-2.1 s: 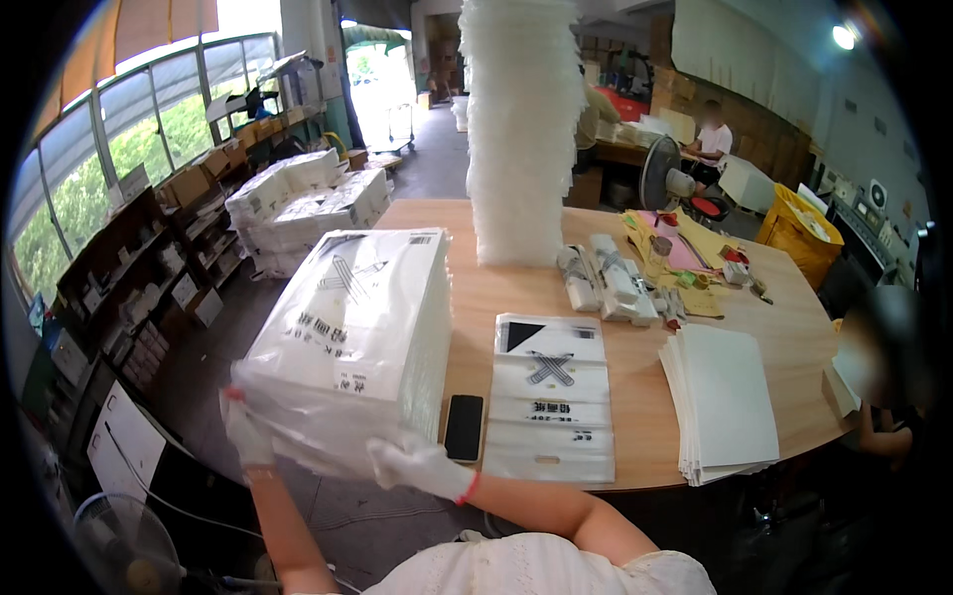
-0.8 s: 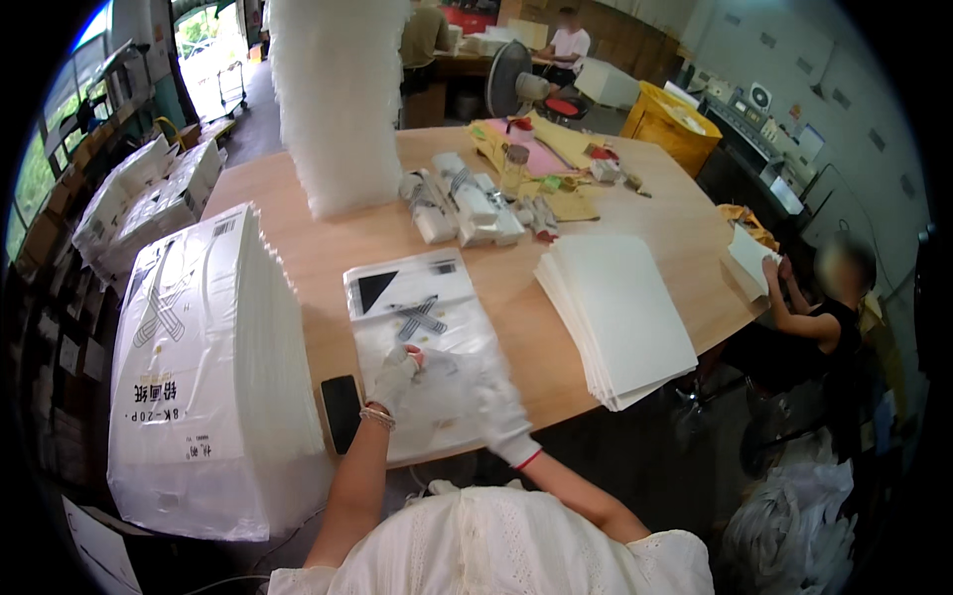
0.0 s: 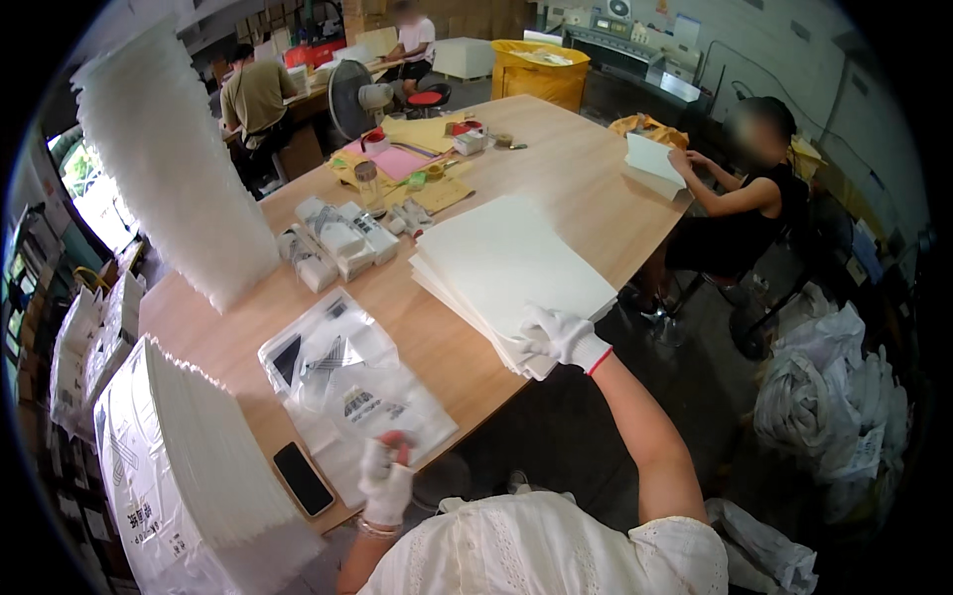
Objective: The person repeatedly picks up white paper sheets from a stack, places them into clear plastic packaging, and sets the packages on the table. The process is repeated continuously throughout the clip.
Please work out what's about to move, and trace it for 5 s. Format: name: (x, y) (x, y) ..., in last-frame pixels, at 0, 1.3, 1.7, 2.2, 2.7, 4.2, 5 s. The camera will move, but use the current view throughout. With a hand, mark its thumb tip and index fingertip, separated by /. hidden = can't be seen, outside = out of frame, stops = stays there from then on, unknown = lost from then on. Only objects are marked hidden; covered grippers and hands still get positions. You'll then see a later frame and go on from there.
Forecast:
clear printed plastic bag: (365, 409) (358, 392) (375, 384) (416, 436) (398, 418) (134, 473) (134, 473)
white paper sheets: (521, 275) (439, 406) (418, 421) (418, 438) (398, 418) (134, 473) (134, 473)
clear printed plastic bag: (313, 339) (313, 339) (313, 339) (313, 339) (313, 339) (353, 393) (355, 401)
left hand: (405, 449)/(402, 435) (459, 423)/(452, 405) (379, 425)/(372, 411) (424, 529)/(424, 521) (403, 509)/(400, 503) (385, 437)/(382, 444) (360, 416)/(335, 385)
right hand: (528, 345)/(528, 310) (462, 427)/(464, 415) (456, 374)/(463, 363) (511, 467)/(503, 435) (506, 433)/(498, 430) (409, 442)/(406, 445) (428, 422)/(418, 412)

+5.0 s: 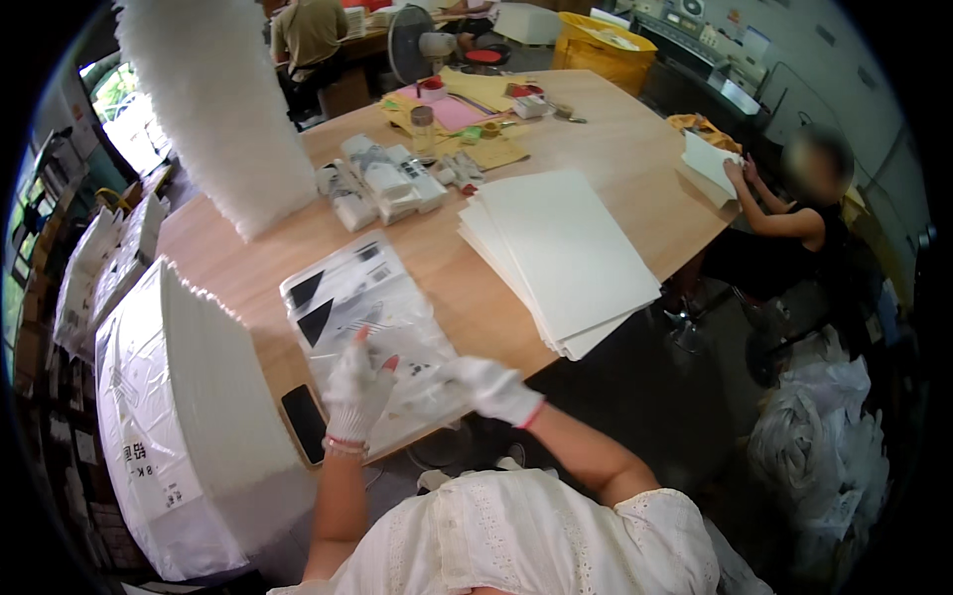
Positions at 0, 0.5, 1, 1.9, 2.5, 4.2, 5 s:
clear printed plastic bag: (380, 350) (379, 352) (379, 352) (394, 343) (416, 378) (133, 418) (133, 418)
white paper sheets: (569, 253) (580, 256) (537, 360) (431, 399) (425, 390) (133, 418) (133, 418)
clear printed plastic bag: hidden hidden hidden hidden (329, 300) (329, 300) (375, 343)
left hand: (385, 367)/(364, 331) (501, 386)/(510, 374) (507, 449)/(503, 402) (447, 392)/(445, 368) (377, 449)/(374, 443) (408, 438)/(400, 433) (323, 344)/(326, 344)
right hand: (453, 385)/(445, 373) (562, 312)/(560, 308) (533, 400)/(524, 385) (483, 364)/(493, 348) (496, 420)/(493, 405) (500, 442)/(496, 437) (427, 364)/(430, 347)

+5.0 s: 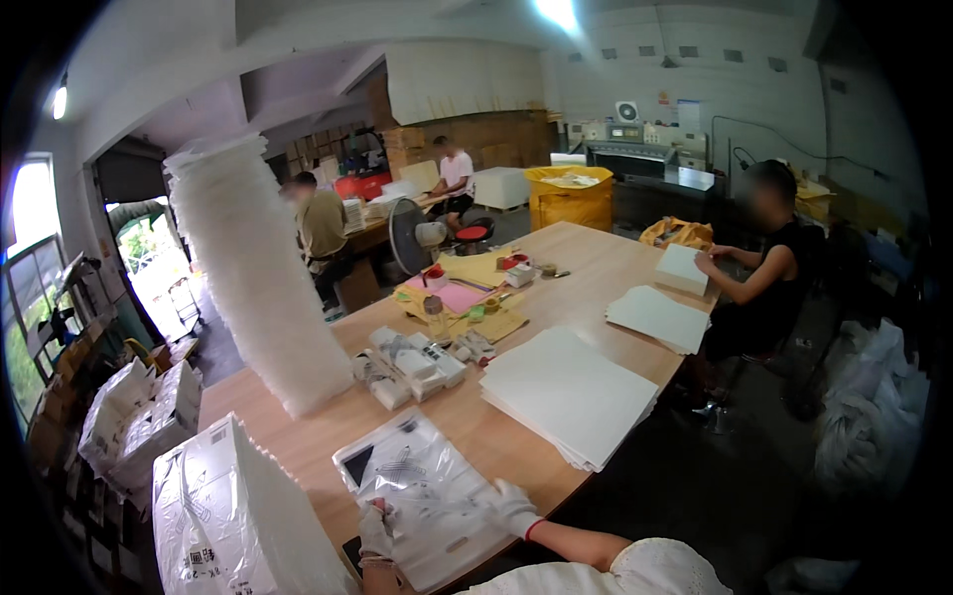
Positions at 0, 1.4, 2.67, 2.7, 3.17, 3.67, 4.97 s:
clear printed plastic bag: (424, 498) (433, 493) (447, 483) (451, 483) (468, 512) (422, 505) (213, 532)
white paper sheets: (573, 391) (563, 476) (485, 531) (488, 533) (468, 511) (422, 505) (213, 532)
clear printed plastic bag: hidden hidden (374, 484) (374, 484) (374, 484) (374, 484) (428, 493)
left hand: (378, 502)/(380, 501) (535, 535)/(526, 510) (433, 545)/(434, 535) (435, 552)/(433, 545) outside (456, 588)/(448, 586) (452, 530)/(446, 535)
right hand: (473, 505)/(474, 492) (620, 470)/(602, 474) (518, 487)/(522, 480) (525, 496)/(529, 487) (561, 544)/(565, 538) (498, 545)/(490, 541) (505, 550)/(499, 558)

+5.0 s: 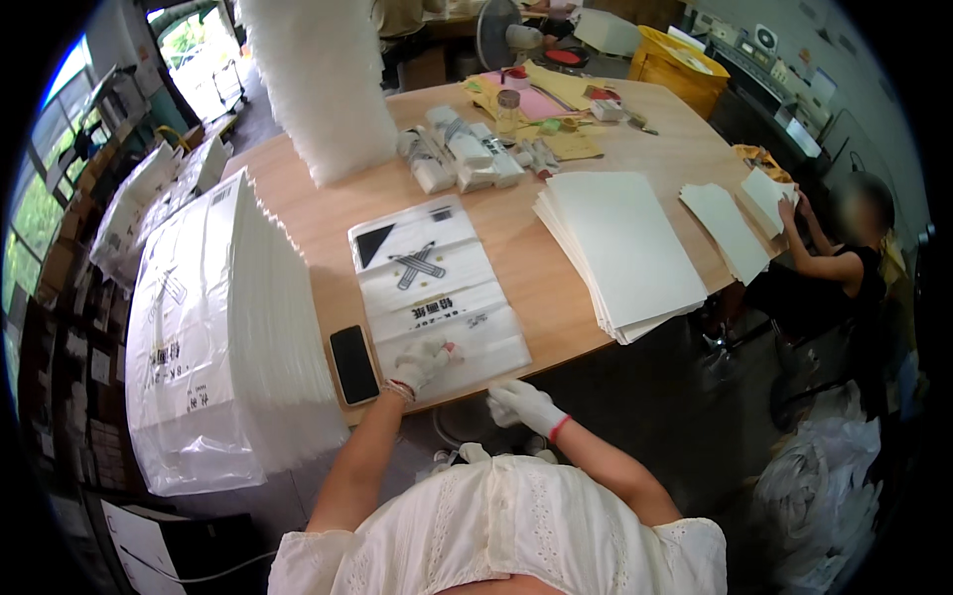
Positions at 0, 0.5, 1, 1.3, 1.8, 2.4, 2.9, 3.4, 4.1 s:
clear printed plastic bag: (436, 297) (430, 303) (447, 318) (447, 318) (447, 318) (447, 318) (433, 317) (452, 287) (474, 312)
white paper sheets: (625, 247) (625, 247) (625, 247) (620, 244) (622, 244) (576, 339) (531, 340) (482, 352) (490, 362)
left hand: (449, 347)/(440, 351) (416, 284)/(419, 273) (417, 310)/(402, 282) (531, 381)/(540, 368) (557, 412)/(565, 407) (524, 391)/(520, 365) (427, 314)/(416, 286) (478, 359)/(486, 347) (423, 382)/(423, 382)
right hand: (496, 390)/(487, 396) (433, 324)/(431, 307) (593, 324)/(600, 289) (613, 309)/(625, 267) (608, 321)/(617, 282) (635, 364)/(621, 359) (570, 411)/(566, 396) (517, 313)/(528, 298) (547, 363)/(546, 344)

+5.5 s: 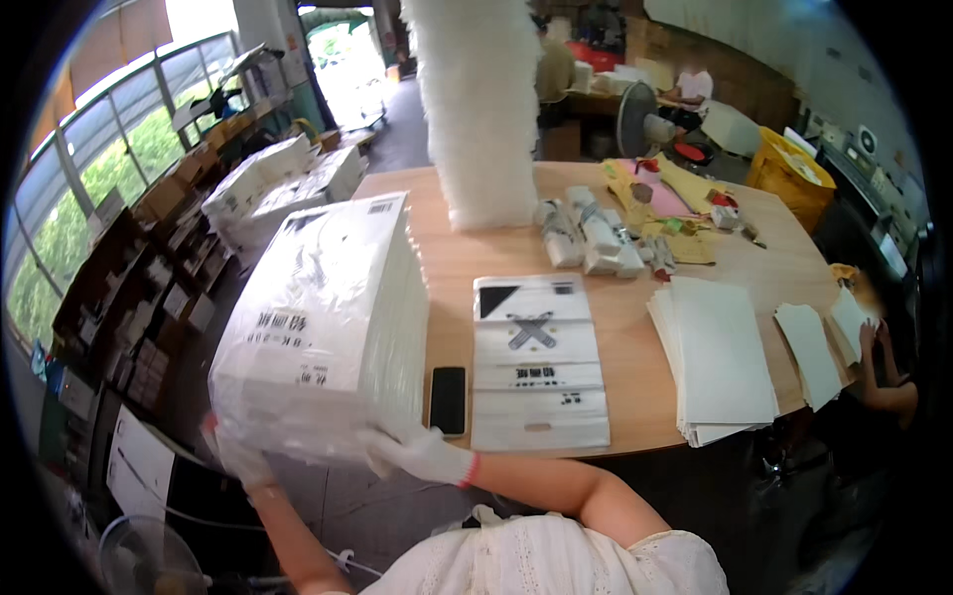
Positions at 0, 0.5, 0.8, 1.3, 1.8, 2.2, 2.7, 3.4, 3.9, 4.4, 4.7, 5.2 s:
clear printed plastic bag: (538, 360) (538, 360) (573, 365) (558, 363) (578, 353) (603, 354) (603, 354) (555, 368) (563, 354) (576, 357) (582, 433) (570, 409)
white paper sheets: (721, 351) (721, 351) (721, 351) (721, 351) (721, 351) (727, 354) (664, 424) (644, 409) (576, 415) (566, 440) (576, 436) (568, 409)
left hand: (220, 421)/(221, 408) (541, 426)/(538, 415) (537, 424)/(530, 417) (518, 374)/(514, 375) (542, 349)/(549, 325) (555, 413)/(566, 397) (600, 446)/(611, 429) (580, 352)/(585, 330) (578, 427)/(586, 411) (508, 398)/(510, 391) (507, 508)/(505, 502) (524, 479)/(523, 477)
right hand: (371, 435)/(361, 418) (610, 484)/(605, 485) (581, 467)/(572, 466) (547, 395)/(550, 389) (550, 406)/(543, 386) (699, 405)/(708, 387) (708, 457)/(709, 450) (651, 491)/(648, 487) (620, 406)/(639, 389) (625, 421)/(634, 404) (618, 499)/(624, 478) (618, 479)/(623, 470)

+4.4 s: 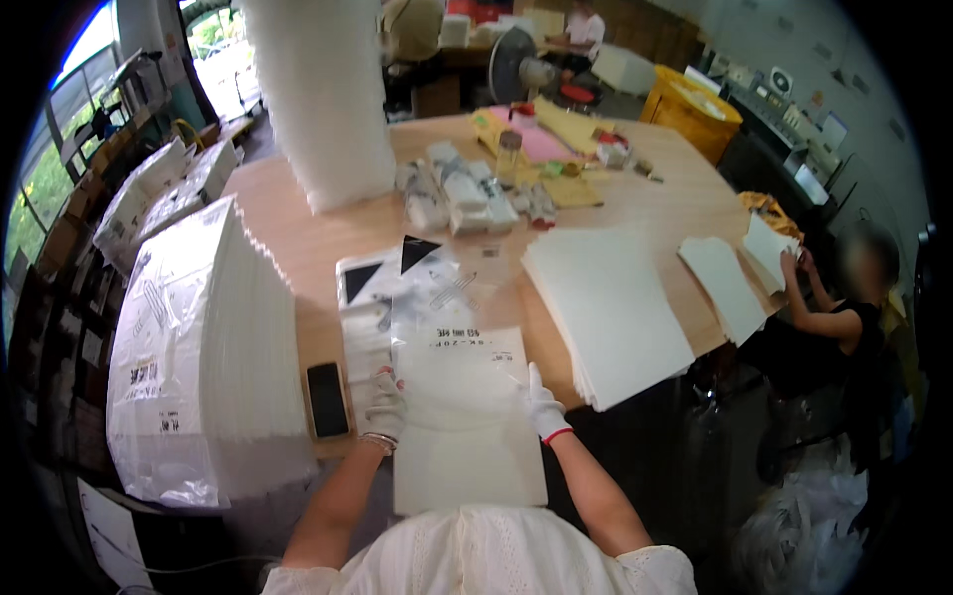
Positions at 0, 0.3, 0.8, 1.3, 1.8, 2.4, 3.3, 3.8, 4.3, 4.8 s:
clear printed plastic bag: (456, 330) (468, 416) (451, 391) (148, 348) (171, 335) (186, 286) stops
white paper sheets: (465, 416) (467, 416) (454, 388) (153, 345) (174, 334) (186, 286) stops
left hand: (394, 382)/(396, 374) (415, 498)/(412, 492) (413, 475)/(411, 472) (97, 449)/(98, 432) (119, 432)/(122, 415) (346, 401)/(358, 396) (605, 413)/(604, 408) (634, 412)/(631, 409) (542, 429)/(539, 428) (418, 420)/(413, 413)
right hand: (525, 389)/(533, 368) (527, 477)/(530, 454) (528, 451)/(534, 439) (232, 461)/(233, 463) (214, 348)/(237, 307) (519, 489)/(520, 489) (558, 508)/(557, 510) (592, 506)/(589, 511) (582, 494)/(580, 501) (538, 490)/(538, 483)

